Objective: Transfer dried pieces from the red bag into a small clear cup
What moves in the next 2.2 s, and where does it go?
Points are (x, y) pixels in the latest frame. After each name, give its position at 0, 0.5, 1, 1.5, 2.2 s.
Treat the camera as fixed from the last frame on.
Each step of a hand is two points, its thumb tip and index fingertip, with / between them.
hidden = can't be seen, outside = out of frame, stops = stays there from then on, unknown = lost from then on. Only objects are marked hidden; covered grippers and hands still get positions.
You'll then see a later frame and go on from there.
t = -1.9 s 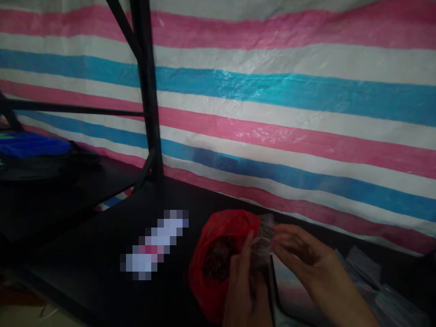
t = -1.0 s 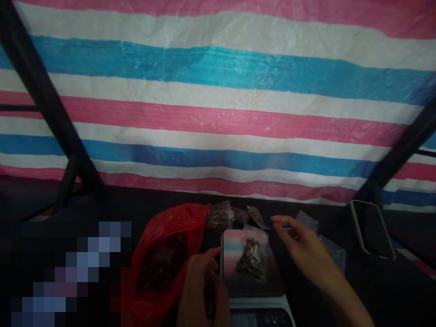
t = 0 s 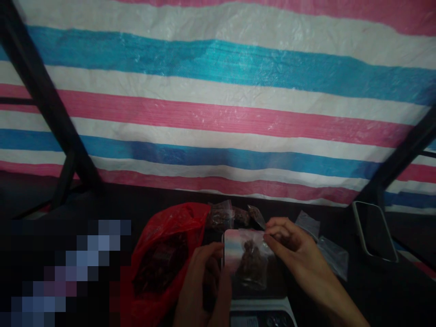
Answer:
clear zip bag filled with dried pieces: (252, 262) (237, 268) (233, 264) (237, 267) (236, 269)
left hand: (223, 259)/(223, 249) (226, 248)/(228, 250) (224, 247)/(228, 247) (228, 246)/(232, 249) (227, 246)/(232, 251)
right hand: (262, 232)/(264, 230) (233, 249)/(235, 238) (222, 242)/(229, 230) (229, 244)/(233, 226) (230, 243)/(235, 225)

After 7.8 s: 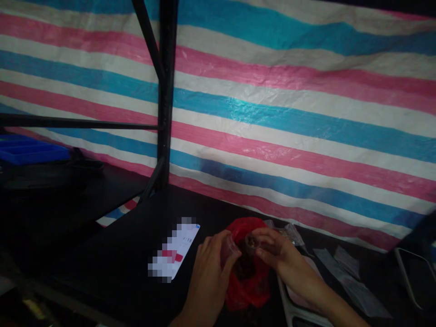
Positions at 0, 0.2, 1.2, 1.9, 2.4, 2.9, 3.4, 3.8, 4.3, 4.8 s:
small clear zip bag: (230, 250) (237, 247) (221, 245) (217, 239) (235, 244) (214, 238) (217, 243) (208, 242) (211, 240) (228, 242)
small clear cup: (251, 243) (248, 243) (245, 248) (239, 246) (243, 240) (247, 243) (236, 249) (236, 254) (237, 247) (238, 237)
left hand: (232, 249)/(231, 235) (238, 251)/(241, 236) (226, 240)/(223, 243) (226, 233)/(221, 229) (239, 243)/(237, 230) (223, 231)/(218, 230) (218, 247)/(219, 240) (218, 240)/(213, 236) (223, 236)/(217, 234) (232, 241)/(235, 236)
right hand: (253, 250)/(250, 237) (255, 251)/(244, 239) (255, 254)/(241, 249) (243, 255)/(237, 245) (248, 242)/(230, 236) (250, 242)/(237, 239) (242, 260)/(226, 252) (237, 261)/(230, 250) (237, 254)/(237, 245) (243, 246)/(232, 234)

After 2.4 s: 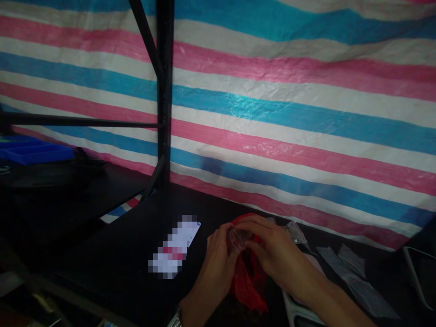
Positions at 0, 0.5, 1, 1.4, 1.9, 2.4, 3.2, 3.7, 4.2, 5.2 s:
small clear zip bag: (235, 242) (214, 236) (217, 241) (207, 239) (211, 238) (228, 240) (218, 235) (213, 243) (210, 250) (219, 240)
small clear cup: (243, 237) (247, 241) (237, 247) (237, 251) (237, 245) (238, 235) (241, 233) (237, 254) (236, 266) (242, 239)
left hand: (239, 240)/(237, 228) (223, 229)/(218, 228) (218, 245)/(219, 237) (218, 238)/(213, 233) (223, 233)/(217, 232) (232, 238)/(235, 233) (229, 234)/(225, 231) (214, 257)/(217, 239) (215, 266)/(216, 248) (228, 236)/(227, 235)
right hand: (248, 239)/(229, 234) (250, 239)/(237, 237) (242, 257)/(227, 249) (237, 258)/(230, 248) (237, 252)/(237, 242) (242, 243)/(231, 231) (245, 242)/(237, 231) (249, 262)/(235, 252) (247, 281)/(234, 268) (242, 249)/(240, 236)

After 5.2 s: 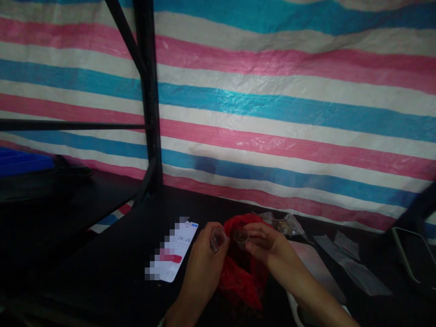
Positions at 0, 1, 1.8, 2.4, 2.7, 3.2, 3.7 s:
small clear zip bag: (217, 240) (217, 261) (212, 246) (222, 246) (224, 246) (219, 243) (224, 239)
small clear cup: (240, 236) (242, 271) (240, 246) (236, 239) (236, 238) (246, 237) hidden
left hand: (227, 235)/(226, 234) (228, 260)/(220, 261) (228, 246)/(222, 240) (239, 246)/(236, 240) (239, 245)/(238, 240) (233, 239)/(230, 240) (228, 247)/(221, 220)
right hand: (242, 246)/(239, 233) (253, 272)/(234, 268) (244, 257)/(239, 242) (242, 246)/(222, 232) (241, 244)/(222, 233) (247, 243)/(241, 233) (232, 255)/(227, 252)

